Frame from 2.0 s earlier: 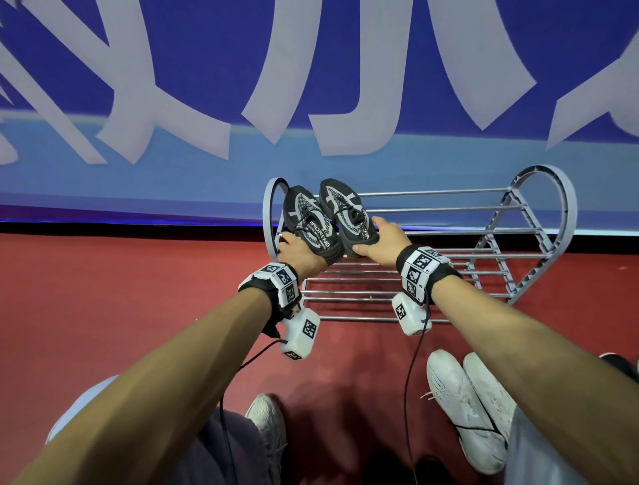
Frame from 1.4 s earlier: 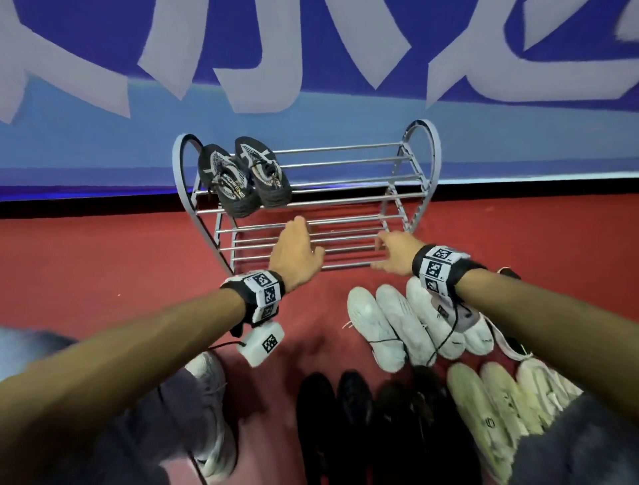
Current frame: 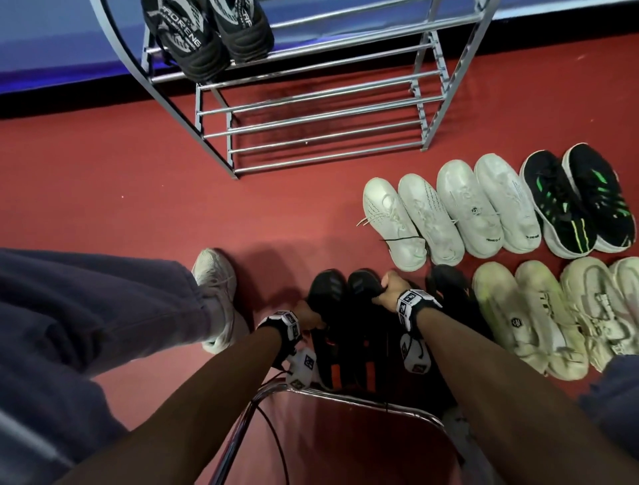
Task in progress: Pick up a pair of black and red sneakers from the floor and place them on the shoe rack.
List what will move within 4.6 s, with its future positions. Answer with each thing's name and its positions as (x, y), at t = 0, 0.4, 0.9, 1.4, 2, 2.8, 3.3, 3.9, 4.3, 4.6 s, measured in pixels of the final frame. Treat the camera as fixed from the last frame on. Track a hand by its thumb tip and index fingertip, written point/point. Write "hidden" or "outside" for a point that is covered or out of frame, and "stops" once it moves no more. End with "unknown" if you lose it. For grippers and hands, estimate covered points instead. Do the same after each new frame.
black and red sneaker: (329, 325) (332, 304) (332, 302) (331, 287) (280, 171) outside outside outside outside outside
black and red sneaker: (367, 325) (370, 305) (365, 288) (360, 264) (334, 123) outside outside outside outside outside
left hand: (320, 326)/(318, 317) (328, 312)/(321, 290) (327, 317)/(326, 314) (321, 292)/(321, 296) (287, 156)/(291, 173) outside outside outside outside outside
right hand: (373, 300)/(385, 286) (366, 280)/(376, 270) (363, 274)/(372, 270) (359, 261)/(367, 260) (330, 161)/(338, 136) outside outside outside outside outside

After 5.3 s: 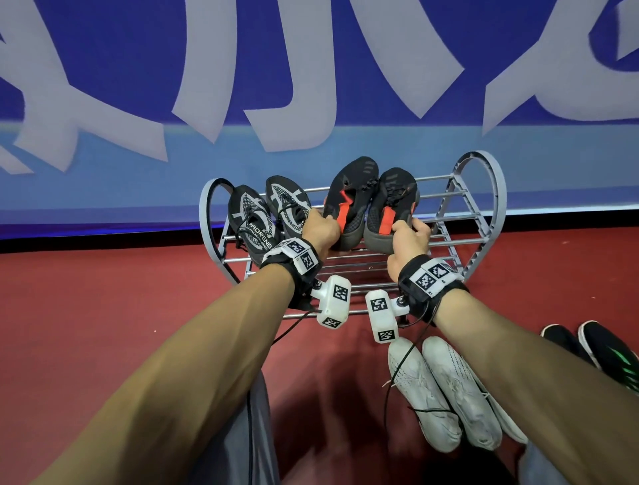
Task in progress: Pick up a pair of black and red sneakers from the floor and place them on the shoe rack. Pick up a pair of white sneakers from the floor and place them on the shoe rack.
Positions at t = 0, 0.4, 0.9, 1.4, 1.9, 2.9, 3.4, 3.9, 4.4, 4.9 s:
white sneaker with green trim: (423, 394) (423, 394) (423, 394) (423, 394) (423, 394) (423, 394) (423, 394) (414, 384) (414, 387) (406, 384)
white sneaker with green trim: (462, 392) (462, 392) (462, 392) (462, 392) (462, 392) (462, 392) (462, 392) (460, 387) (452, 378) (447, 391)
left hand: (332, 219)/(334, 220) (339, 212)/(330, 216) (331, 216)/(327, 219) (342, 226)/(337, 222) (334, 229)/(334, 229) (398, 229)/(392, 229) (461, 370)/(443, 370) (441, 409)/(428, 411) (427, 388)/(419, 393) (415, 400)/(412, 389)
right hand: (395, 228)/(410, 218) (396, 230)/(408, 221) (394, 231)/(401, 218) (398, 230)/(395, 214) (395, 234)/(400, 221) (460, 239)/(478, 204) (576, 372)/(576, 341) (494, 420)/(496, 414) (473, 408)/(491, 398) (457, 419)/(477, 413)

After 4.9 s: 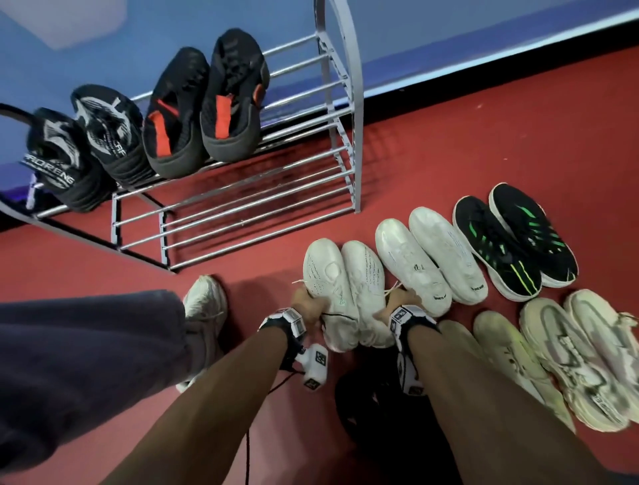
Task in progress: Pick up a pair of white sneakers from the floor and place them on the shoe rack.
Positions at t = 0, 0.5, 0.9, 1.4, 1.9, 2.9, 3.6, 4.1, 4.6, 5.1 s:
white sneaker with green trim: (330, 294) (328, 282) (316, 162) (273, 66) (263, 73) (269, 80) (278, 85) (281, 82) (284, 74) (283, 72)
white sneaker with green trim: (366, 290) (370, 283) (368, 203) (361, 61) (321, 49) (322, 89) (330, 84) stops
left hand: (329, 307)/(328, 298) (321, 294)/(322, 275) (304, 193)/(297, 159) (254, 71)/(263, 61) (248, 76)/(240, 72) (231, 72)/(242, 67) (244, 88)/(242, 90) (246, 88)/(255, 89) (248, 75)/(254, 74) (261, 81)/(258, 80)
right hand: (374, 313)/(395, 302) (360, 273)/(367, 262) (378, 184)/(391, 186) (412, 64)/(393, 79) (348, 60)/(331, 65) (335, 101)/(347, 92) (329, 105)/(345, 110) unknown

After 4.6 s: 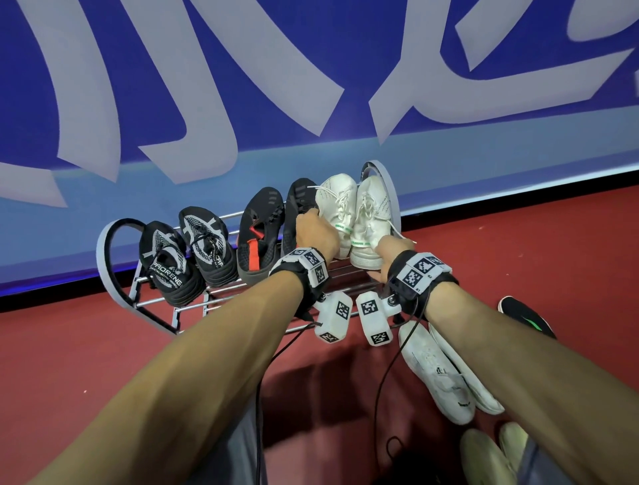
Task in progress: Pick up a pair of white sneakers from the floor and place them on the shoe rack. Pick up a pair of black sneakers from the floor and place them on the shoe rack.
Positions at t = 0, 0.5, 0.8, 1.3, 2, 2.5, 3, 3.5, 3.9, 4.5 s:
black sneaker with orange logos: outside outside outside outside outside outside outside outside (383, 471) (392, 463)
black sneaker with orange logos: outside outside outside outside outside outside outside (425, 464) (420, 451) (418, 438)
left hand: (321, 219)/(323, 217) (330, 224)/(325, 220) (336, 228)/(323, 220) (328, 231)/(325, 225) (374, 268)/(371, 259) (365, 450)/(363, 422) outside (353, 446)/(354, 438) (377, 467)/(365, 446) outside/(372, 459)
right hand: (378, 243)/(383, 239) (376, 243)/(387, 240) (374, 242)/(381, 238) (373, 244)/(379, 241) (424, 269)/(436, 255) outside/(483, 476) outside/(446, 476) (423, 435)/(436, 446) (418, 461)/(437, 446) (427, 468)/(433, 445)

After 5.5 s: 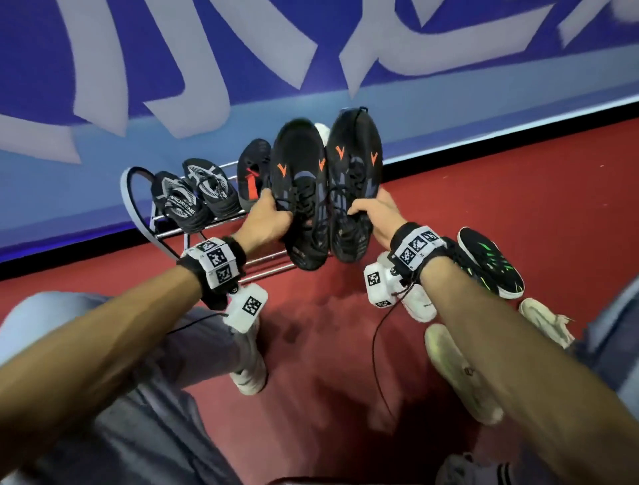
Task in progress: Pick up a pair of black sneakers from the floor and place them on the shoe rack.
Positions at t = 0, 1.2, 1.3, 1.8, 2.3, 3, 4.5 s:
black sneaker with orange logos: (301, 193) (199, 176) (183, 176) (117, 240) (186, 315) (202, 264) (201, 250)
black sneaker with orange logos: (352, 184) (218, 149) (206, 148) (158, 194) (224, 282) (240, 250) (230, 240)
left hand: (303, 215)/(296, 203) (203, 162)/(198, 176) (202, 167)/(180, 180) (135, 246)/(138, 236) (196, 317)/(202, 312) (202, 257)/(201, 257) (202, 255)/(196, 249)
right hand: (351, 217)/(351, 192) (216, 157)/(222, 154) (209, 158)/(212, 154) (171, 200)/(178, 190) (229, 289)/(230, 278) (241, 245)/(252, 238) (238, 244)/(247, 239)

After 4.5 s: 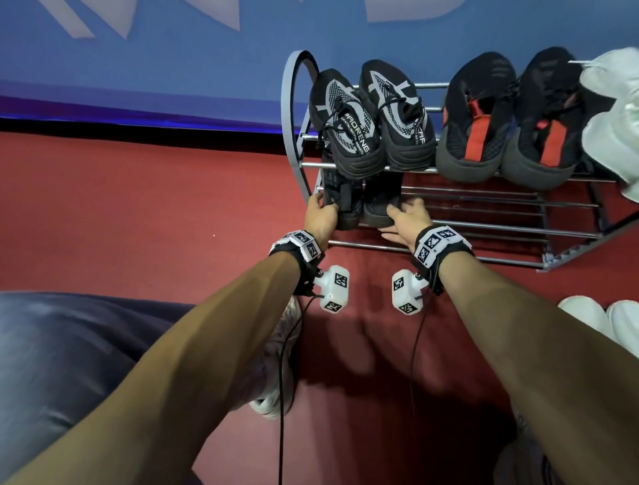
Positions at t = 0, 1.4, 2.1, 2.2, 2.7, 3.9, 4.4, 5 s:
left hand: (341, 206)/(334, 194) (351, 230)/(333, 198) (348, 222)/(337, 187) (346, 224)/(343, 186) (342, 223)/(336, 206) (343, 240)/(339, 213) (481, 104)/(472, 92) outside
right hand: (388, 207)/(398, 203) (393, 208)/(389, 198) (402, 210)/(398, 199) (400, 211)/(395, 203) (396, 210)/(394, 202) (393, 215)/(402, 213) outside/(612, 112) unknown

